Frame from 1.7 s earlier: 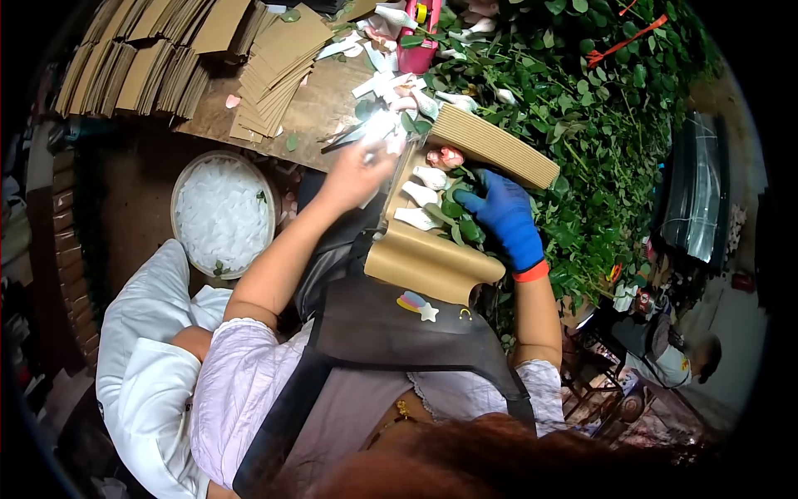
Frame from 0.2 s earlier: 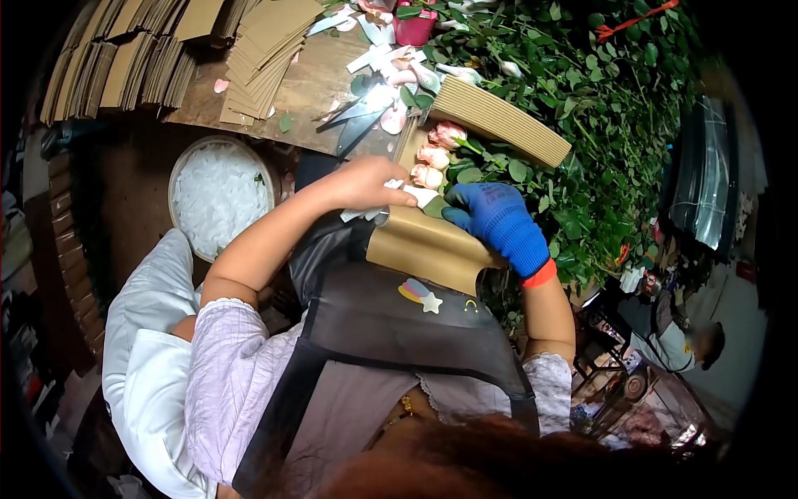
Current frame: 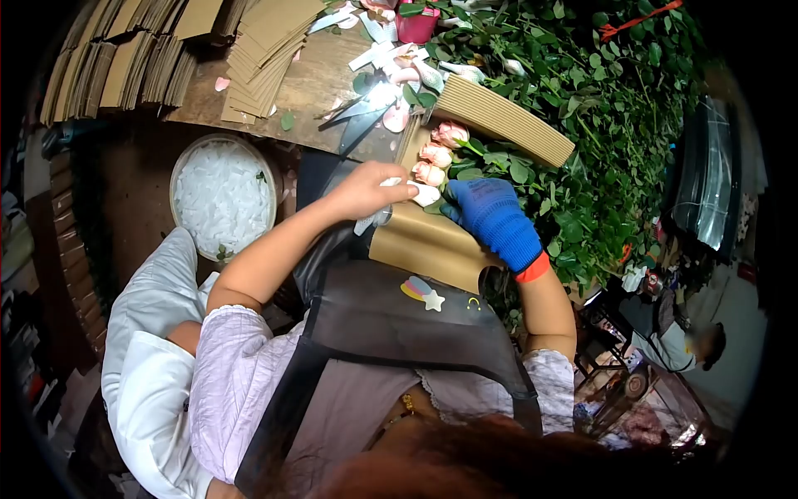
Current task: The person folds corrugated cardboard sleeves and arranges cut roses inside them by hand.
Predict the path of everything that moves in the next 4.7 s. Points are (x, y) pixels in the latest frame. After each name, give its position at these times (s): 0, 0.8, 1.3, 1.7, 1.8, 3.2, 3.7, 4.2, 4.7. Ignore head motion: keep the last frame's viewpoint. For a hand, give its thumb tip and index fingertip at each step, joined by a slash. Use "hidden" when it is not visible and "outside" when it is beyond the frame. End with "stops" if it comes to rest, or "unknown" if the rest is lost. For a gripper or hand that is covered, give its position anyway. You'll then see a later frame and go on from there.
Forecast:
left hand: (415, 193)/(400, 195) (428, 203)/(419, 132) (429, 194)/(424, 137) (433, 185)/(434, 144) (434, 184)/(435, 147) (446, 158)/(436, 135) (451, 155)/(443, 136) (452, 145)/(438, 128) (450, 142)/(437, 128)
right hand: (444, 208)/(455, 196) (446, 203)/(453, 201) (452, 193)/(455, 186) (458, 174)/(466, 169) (460, 176)/(464, 172) (468, 165)/(464, 136) (459, 155)/(463, 128) (457, 157)/(461, 127) (452, 165)/(457, 131)

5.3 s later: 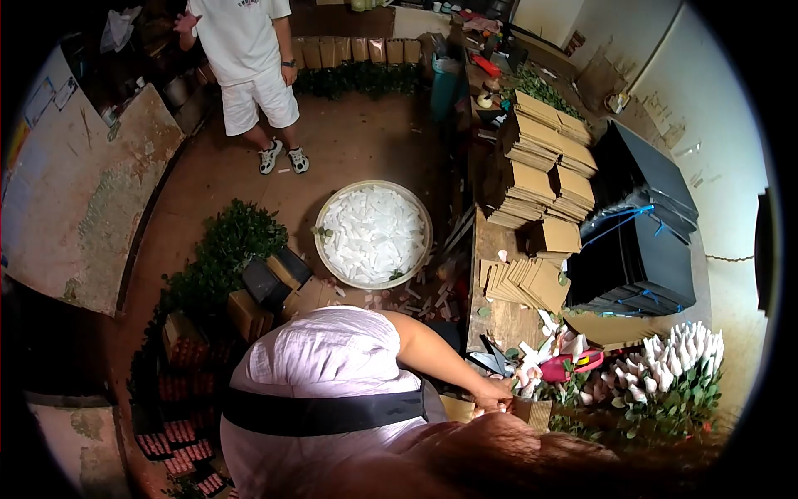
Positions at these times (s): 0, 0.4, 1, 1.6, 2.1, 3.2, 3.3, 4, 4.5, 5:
corrugated cardboard sleeve: (459, 408) (459, 408) (459, 408) (459, 408) (459, 408) (459, 408) (459, 408) (499, 442) (480, 427) (485, 447)
left hand: (495, 422)/(499, 409) (494, 422)/(499, 409) (494, 422)/(498, 409) (494, 422)/(498, 409) (495, 422)/(498, 408) (493, 419)/(500, 409) (493, 418)/(500, 409) (486, 409)/(494, 403) (495, 394)/(499, 392) (474, 439)/(506, 443)

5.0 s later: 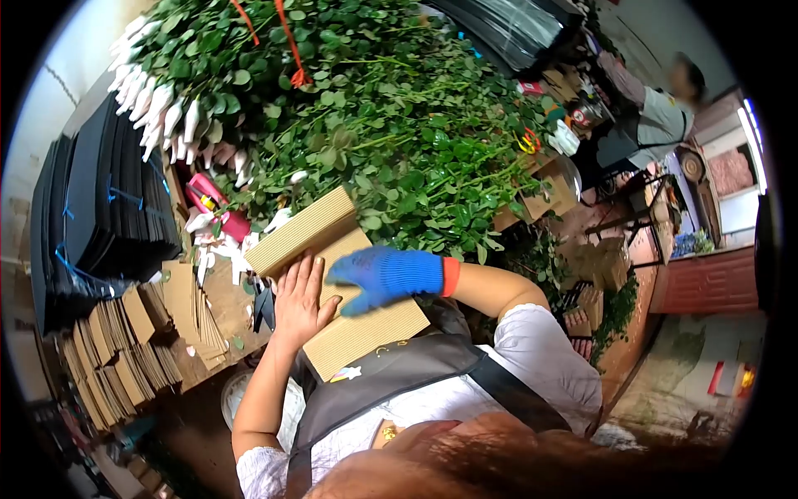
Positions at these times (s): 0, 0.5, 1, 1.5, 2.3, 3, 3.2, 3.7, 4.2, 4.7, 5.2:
corrugated cardboard sleeve: (337, 277) (339, 264) (338, 260) stops
right hand: (351, 313)/(336, 279) (354, 319)/(345, 309) stops

